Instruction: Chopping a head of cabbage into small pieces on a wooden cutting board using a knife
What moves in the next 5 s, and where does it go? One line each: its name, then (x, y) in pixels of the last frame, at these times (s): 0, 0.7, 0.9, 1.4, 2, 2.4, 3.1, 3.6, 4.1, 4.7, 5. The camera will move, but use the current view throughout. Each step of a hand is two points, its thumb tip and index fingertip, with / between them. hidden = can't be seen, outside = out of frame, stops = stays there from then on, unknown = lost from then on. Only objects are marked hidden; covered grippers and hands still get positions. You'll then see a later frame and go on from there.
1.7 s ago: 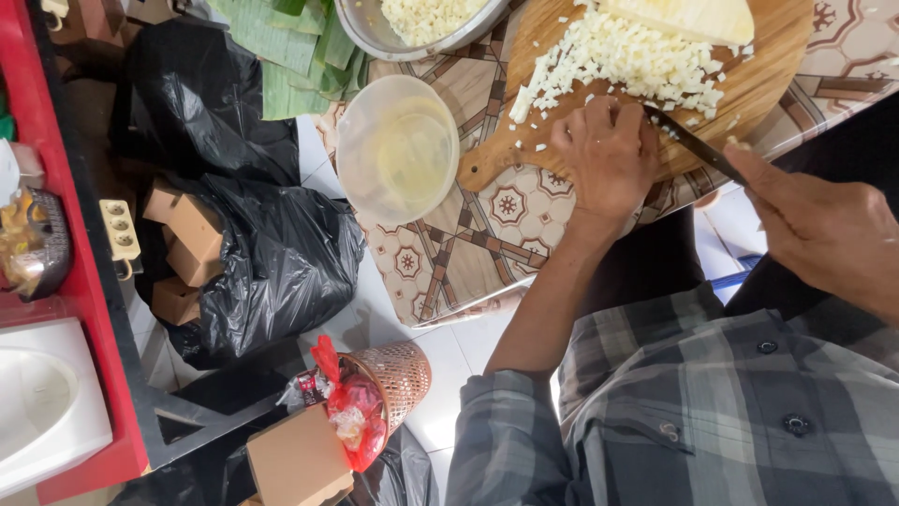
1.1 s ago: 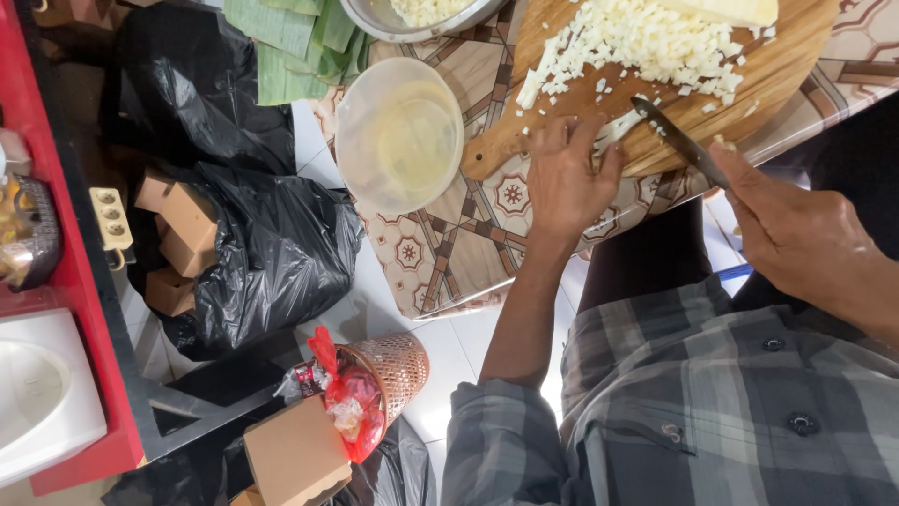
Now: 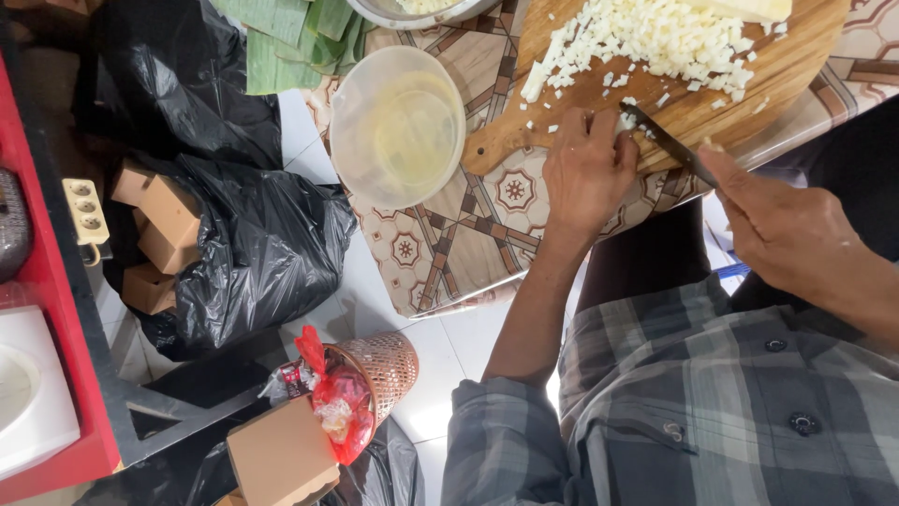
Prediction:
kitchen knife: (685, 157) (686, 156) (674, 161) (685, 156) (691, 140) (682, 159) (675, 163) (675, 153) (670, 163) (674, 152) (753, 107)
left hand: (621, 138)/(614, 119) (620, 146)/(613, 113) (620, 144)/(613, 119) (622, 141)/(616, 111) (618, 145)/(617, 97) (627, 141)/(619, 110) (617, 142)/(611, 115) (603, 145)/(604, 124) (601, 142)/(599, 136) (610, 119)/(605, 115) (623, 129)/(626, 87)
right hand: (733, 195)/(717, 144) (732, 200)/(715, 142) (720, 200)/(701, 148) (732, 197)/(714, 142) (736, 185)/(717, 125) (727, 202)/(708, 144) (718, 203)/(700, 146) (722, 192)/(704, 143) (715, 205)/(699, 149) (728, 191)/(701, 135) (792, 133)/(785, 84)

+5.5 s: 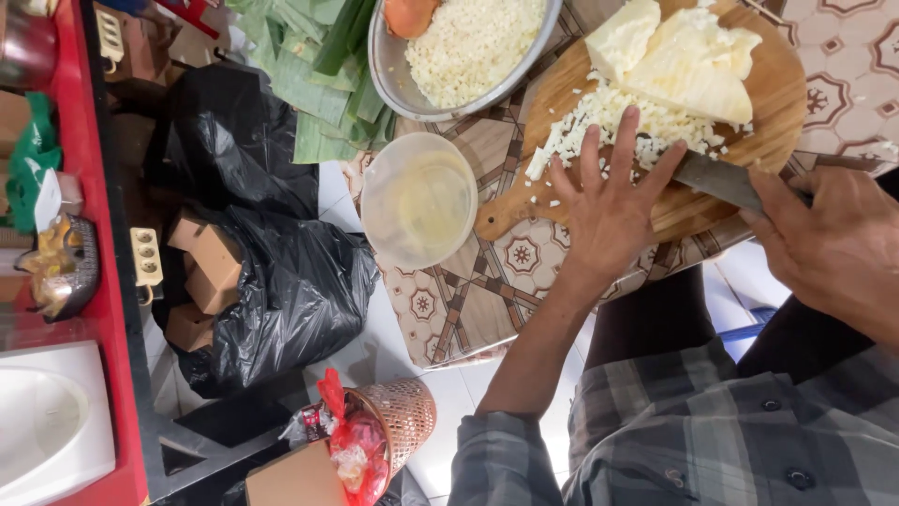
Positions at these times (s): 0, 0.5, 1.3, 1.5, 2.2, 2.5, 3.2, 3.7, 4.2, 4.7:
kitchen knife: (737, 186) (744, 176) (641, 241) (634, 240) (727, 192) (743, 199) (703, 176) (694, 195) (727, 181) (646, 217)
pile of diced cabbage: (632, 126) (639, 143) (629, 128) (629, 128) (632, 115) (639, 136) (640, 110) (654, 130) (669, 105) (623, 128)
left hand: (619, 187)/(679, 141) (619, 154)/(616, 121) (518, 203)/(511, 172) (532, 194)/(528, 182) (669, 140)/(647, 111) (617, 114)/(615, 119) (597, 113)/(630, 120) (581, 105)/(611, 100) (617, 107)/(612, 63) (518, 174)/(507, 157)
right hand: (763, 205)/(760, 165) (785, 217)/(777, 176) (677, 275)/(662, 232) (670, 268)/(660, 229) (748, 211)/(731, 211) (772, 226)/(758, 214) (725, 211)/(720, 219) (723, 230)/(715, 216) (757, 217)/(748, 206) (679, 242)/(673, 216)

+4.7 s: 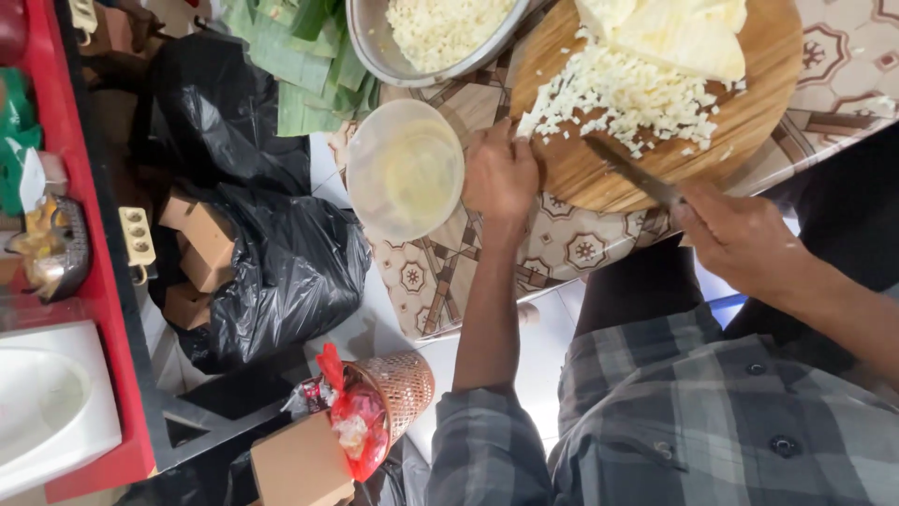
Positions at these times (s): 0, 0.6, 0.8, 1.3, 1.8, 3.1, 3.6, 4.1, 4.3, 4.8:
kitchen knife: (653, 187) (659, 190) (657, 187) (671, 183) (688, 184) (674, 198) (670, 193) (675, 171) (656, 190) (672, 176)
short white cabbage strip: hidden (531, 121) (533, 123) (537, 129) (590, 150) (588, 157) (576, 165) (576, 169) (581, 163) (594, 159)
left hand: (520, 141)/(509, 123) (534, 133)/(522, 123) (531, 136)/(531, 129) (541, 140)/(537, 119) (578, 143)/(585, 126) (572, 185)/(580, 170) (576, 190)/(574, 169) (583, 191)/(578, 172) (590, 178)/(582, 170) (576, 151)/(562, 126)
right hand: (687, 213)/(682, 186) (688, 222)/(692, 209) (688, 218)/(697, 211) (705, 217)/(705, 209) (720, 213)/(725, 214) (715, 229)/(717, 220) (716, 229)/(719, 222) (717, 204)/(723, 202) (695, 221)/(694, 211) (717, 210)/(712, 198)

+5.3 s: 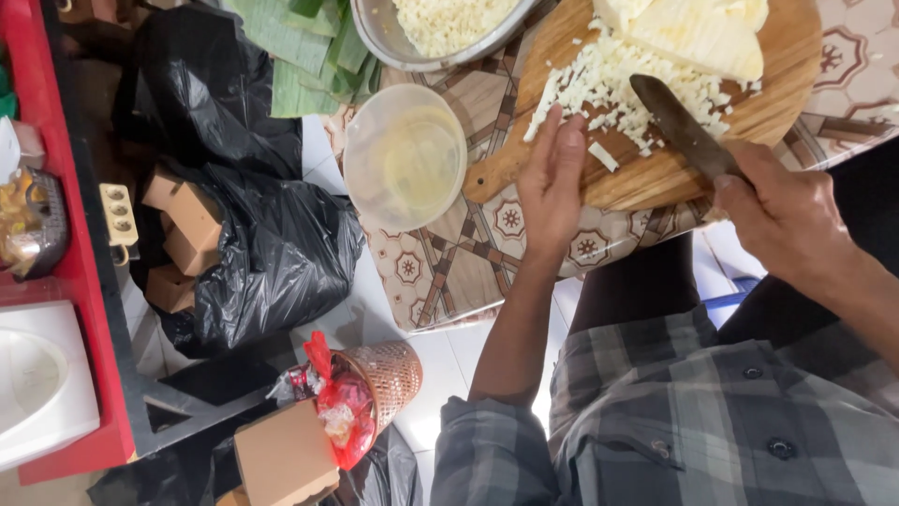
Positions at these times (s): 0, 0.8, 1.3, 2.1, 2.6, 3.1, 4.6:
kitchen knife: (700, 145) (649, 183) (645, 181) (658, 187) (693, 183) (719, 166) (668, 179)
left hand: (573, 141)/(555, 108) (607, 157)/(596, 142) (607, 158)/(592, 139) (585, 172)/(614, 145) (600, 162)/(607, 143) (629, 162)/(661, 137) (610, 161)/(604, 133)
right hand: (729, 186)/(722, 153) (693, 220)/(669, 168) (688, 221)/(664, 165) (695, 223)/(659, 188) (758, 225)/(727, 187) (756, 189)/(728, 163) (717, 226)/(695, 167)

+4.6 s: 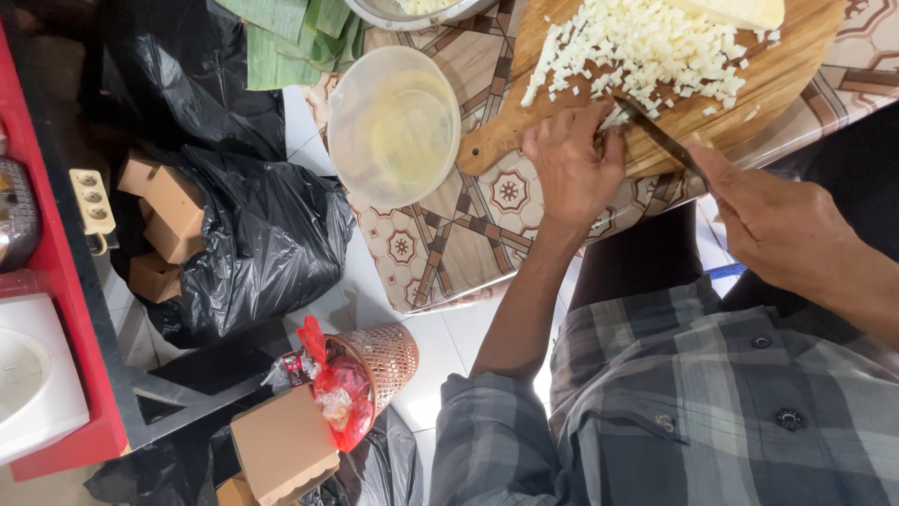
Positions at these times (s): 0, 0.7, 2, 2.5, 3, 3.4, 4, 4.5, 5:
kitchen knife: (676, 150) (677, 151) (657, 161) (652, 162) (643, 163) (683, 130) (720, 130) (716, 149) (701, 148)
long white cabbage strip: (539, 73) (539, 73) (539, 73) (539, 73) (539, 73) (541, 79) (569, 95) (593, 108) (589, 116)
left hand: (614, 132)/(608, 103) (616, 135)/(610, 109) (606, 143)/(599, 122) (603, 138)/(602, 129) (546, 105)/(531, 79) (537, 112)/(542, 102) (622, 111)/(669, 77) (560, 108)/(581, 80) (561, 132)/(571, 120)
right hand: (726, 200)/(705, 137) (722, 195)/(702, 135) (711, 215)/(680, 149) (704, 215)/(677, 153) (699, 216)/(663, 148) (731, 179)/(708, 113) (746, 161)/(732, 123) (750, 176)/(736, 130) (738, 181)/(731, 133)

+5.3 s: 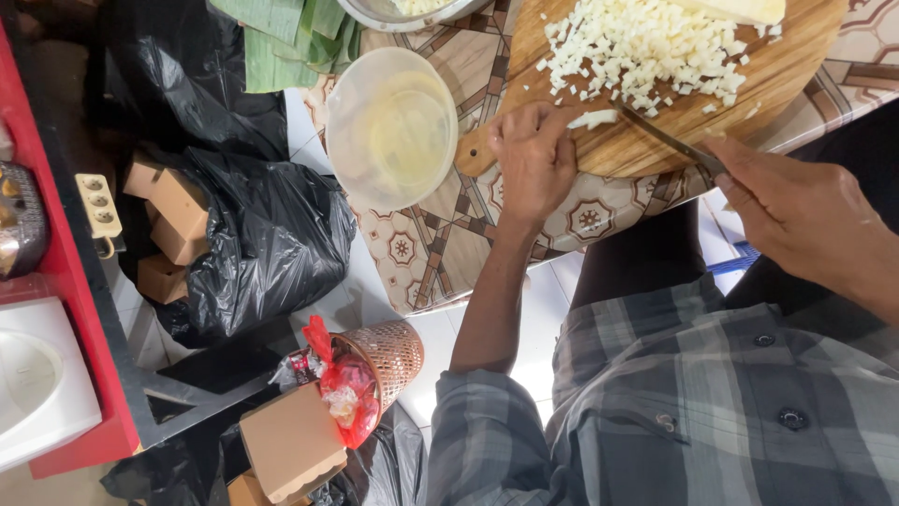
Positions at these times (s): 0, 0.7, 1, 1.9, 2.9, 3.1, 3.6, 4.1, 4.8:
kitchen knife: (694, 155) (697, 166) (699, 163) (711, 162) (738, 444) (720, 498) (719, 161) (656, 182) (648, 161)
long white cabbage strip: (593, 119) (610, 133) (599, 132) (601, 114) (598, 116) (598, 116) (590, 116) (599, 117) (610, 106)
left hand: (560, 136)/(583, 111) (601, 134)/(608, 127) (576, 101)/(584, 84) (572, 121)/(584, 94) (537, 127)/(519, 108) (537, 123)/(521, 105) (576, 124)/(566, 90) (578, 123)/(576, 116) (590, 133)/(584, 120)
right hand: (734, 188)/(716, 135) (752, 200)/(738, 155) (755, 199)/(739, 154) (763, 196)/(746, 150) (551, 206)/(550, 216) (543, 203)/(540, 205) (738, 218)/(719, 174) (709, 226)/(677, 167) (700, 214)/(667, 145)

